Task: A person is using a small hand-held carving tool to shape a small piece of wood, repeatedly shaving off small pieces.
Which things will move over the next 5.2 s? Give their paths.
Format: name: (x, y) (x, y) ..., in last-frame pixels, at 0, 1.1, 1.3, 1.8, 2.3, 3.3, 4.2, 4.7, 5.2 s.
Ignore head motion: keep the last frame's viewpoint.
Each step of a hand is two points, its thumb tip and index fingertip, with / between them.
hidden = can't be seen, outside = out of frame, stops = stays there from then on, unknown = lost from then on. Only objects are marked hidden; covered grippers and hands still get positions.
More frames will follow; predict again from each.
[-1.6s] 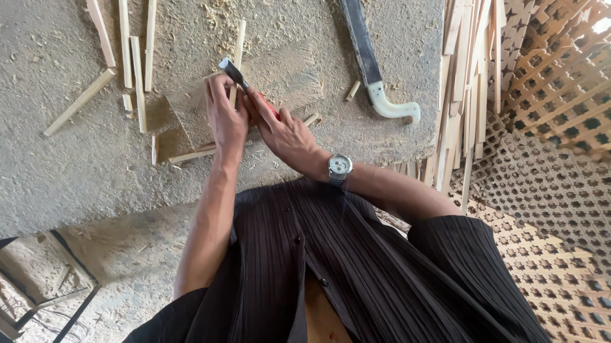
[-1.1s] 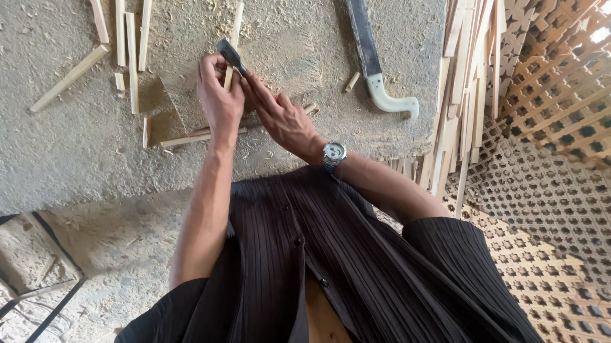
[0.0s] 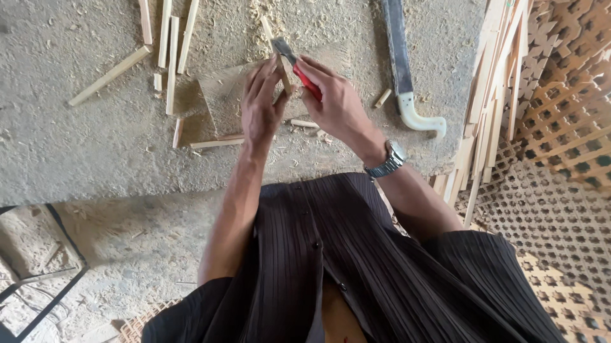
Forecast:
red-handled chisel: (297, 70) (288, 75) (290, 79) (287, 74) (282, 77) (278, 71) (274, 70) (282, 73) (279, 65)
left hand: (294, 84)/(281, 64) (292, 91)/(281, 79) (294, 93)/(282, 85) (291, 92)/(281, 88) (288, 90)/(280, 79) (286, 87)/(278, 72) (288, 86)/(279, 71) (278, 88)/(280, 69) (278, 87)/(279, 67)
right hand: (305, 90)/(300, 61) (295, 98)/(286, 76) (297, 103)/(289, 79) (294, 99)/(284, 75) (291, 103)/(283, 78) (289, 96)/(277, 72) (282, 88)/(274, 68) (290, 91)/(281, 73) (288, 86)/(278, 68)

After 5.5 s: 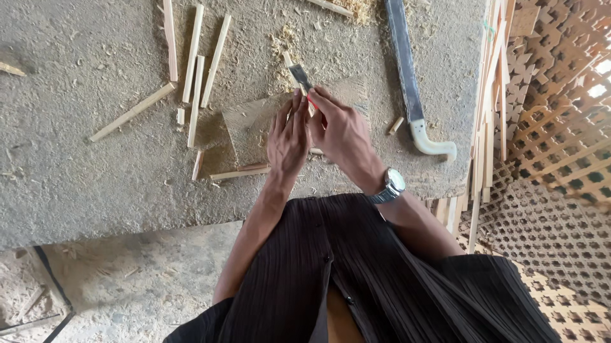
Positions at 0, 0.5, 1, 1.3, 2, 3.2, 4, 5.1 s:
left hand: (300, 118)/(305, 97) (305, 117)/(306, 100) (305, 117)/(305, 104) (307, 115)/(306, 101) (312, 116)/(307, 103) (310, 117)/(307, 104) (309, 114)/(306, 102) (308, 114)/(306, 110)
right hand: (316, 114)/(307, 95) (321, 114)/(311, 100) (324, 119)/(315, 105) (324, 120)/(314, 105) (321, 117)/(313, 104) (322, 118)/(311, 103) (314, 109)/(305, 96) (319, 119)/(311, 104)

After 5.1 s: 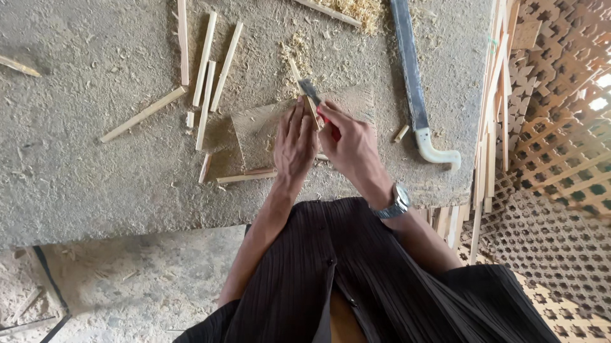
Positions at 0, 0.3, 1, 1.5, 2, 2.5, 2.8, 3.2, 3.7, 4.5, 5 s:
red-handled chisel: (320, 108) (315, 100) (316, 97) (318, 100) (316, 96) (318, 97) (316, 91) (315, 88) (312, 87) (322, 100) (321, 102)
left hand: (315, 121)/(313, 117) (317, 120)/(313, 112) (310, 122)/(313, 105) (305, 124)/(312, 102) (305, 121)/(315, 100) (303, 121)/(315, 100) (302, 124)/(315, 103) (304, 123)/(317, 104) (315, 120)/(318, 103) (303, 122)/(320, 104) (305, 120)/(317, 103)
right hand: (327, 126)/(320, 111) (323, 116)/(314, 103) (323, 114)/(313, 97) (328, 116)/(318, 101) (326, 110)/(315, 97) (327, 113)/(317, 98) (325, 107)/(316, 94) (321, 102)/(314, 89) (320, 101)/(310, 86) (331, 117)/(321, 104) (330, 116)/(321, 102)

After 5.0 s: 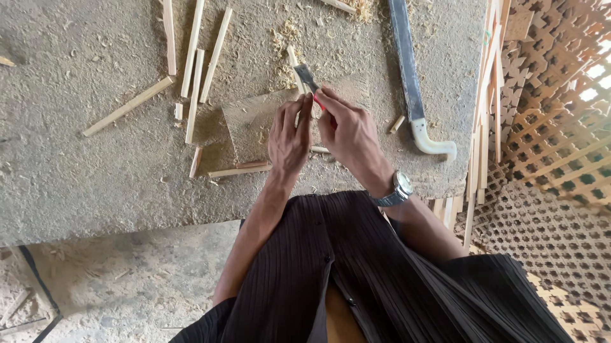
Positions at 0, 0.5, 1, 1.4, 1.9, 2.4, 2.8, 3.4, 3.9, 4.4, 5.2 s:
left hand: (299, 113)/(311, 96) (302, 114)/(310, 98) (307, 112)/(309, 98) (304, 112)/(310, 97) (295, 116)/(312, 97) (296, 115)/(310, 102) (300, 114)/(310, 112) (303, 114)/(307, 118) stops

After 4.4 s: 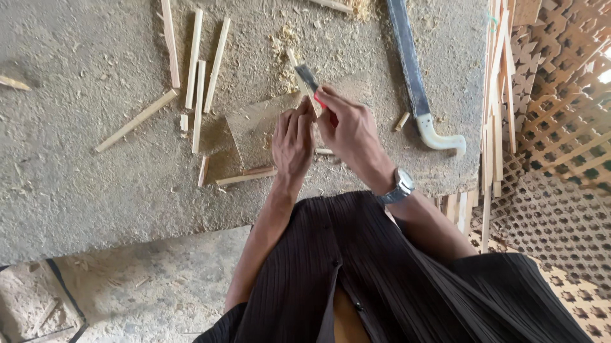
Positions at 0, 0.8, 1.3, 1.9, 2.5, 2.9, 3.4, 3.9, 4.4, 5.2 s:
red-handled chisel: (317, 93) (315, 85) (317, 90) (317, 90) (314, 84) (313, 85) (312, 80) (309, 76) (310, 72) (313, 78)
left hand: (307, 114)/(310, 118) (308, 116)/(308, 121) (309, 114)/(306, 120) (308, 114)/(306, 120) (306, 113)/(311, 110) (308, 113)/(313, 107) (315, 112)/(311, 105) (315, 113)/(312, 100) stops
right hand: (324, 109)/(315, 95) (324, 105)/(313, 90) (325, 107)/(315, 94) (323, 106)/(315, 93) (322, 102)/(311, 87) (322, 105)/(311, 89) (318, 99)/(313, 84) (314, 93)/(309, 81) (317, 88)/(308, 75) (322, 91)/(313, 79)

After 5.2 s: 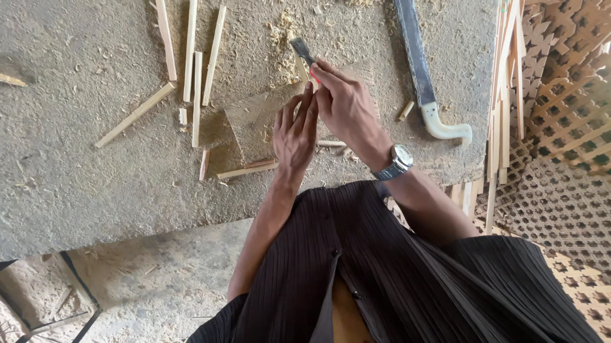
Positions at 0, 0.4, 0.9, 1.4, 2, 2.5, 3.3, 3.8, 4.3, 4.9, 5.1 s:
red-handled chisel: (312, 69) (313, 69) (309, 59) (310, 56) (311, 67) (310, 61) (309, 68) (307, 65) (331, 93) (338, 112) (328, 114)
thin pale wooden stick: (305, 71) (306, 69) (303, 66) (305, 64) (305, 66) (304, 64) (301, 65) (300, 68) (302, 64) (301, 60) (300, 57)
right hand: (322, 83)/(312, 70) (321, 82)/(313, 70) (310, 74)/(306, 67) (313, 76)/(306, 67) (320, 84)/(311, 73) (318, 84)/(305, 67) (317, 89)/(306, 70) (313, 80)/(306, 69) (342, 117)/(331, 98) (345, 139)/(343, 112) (334, 140)/(330, 113)

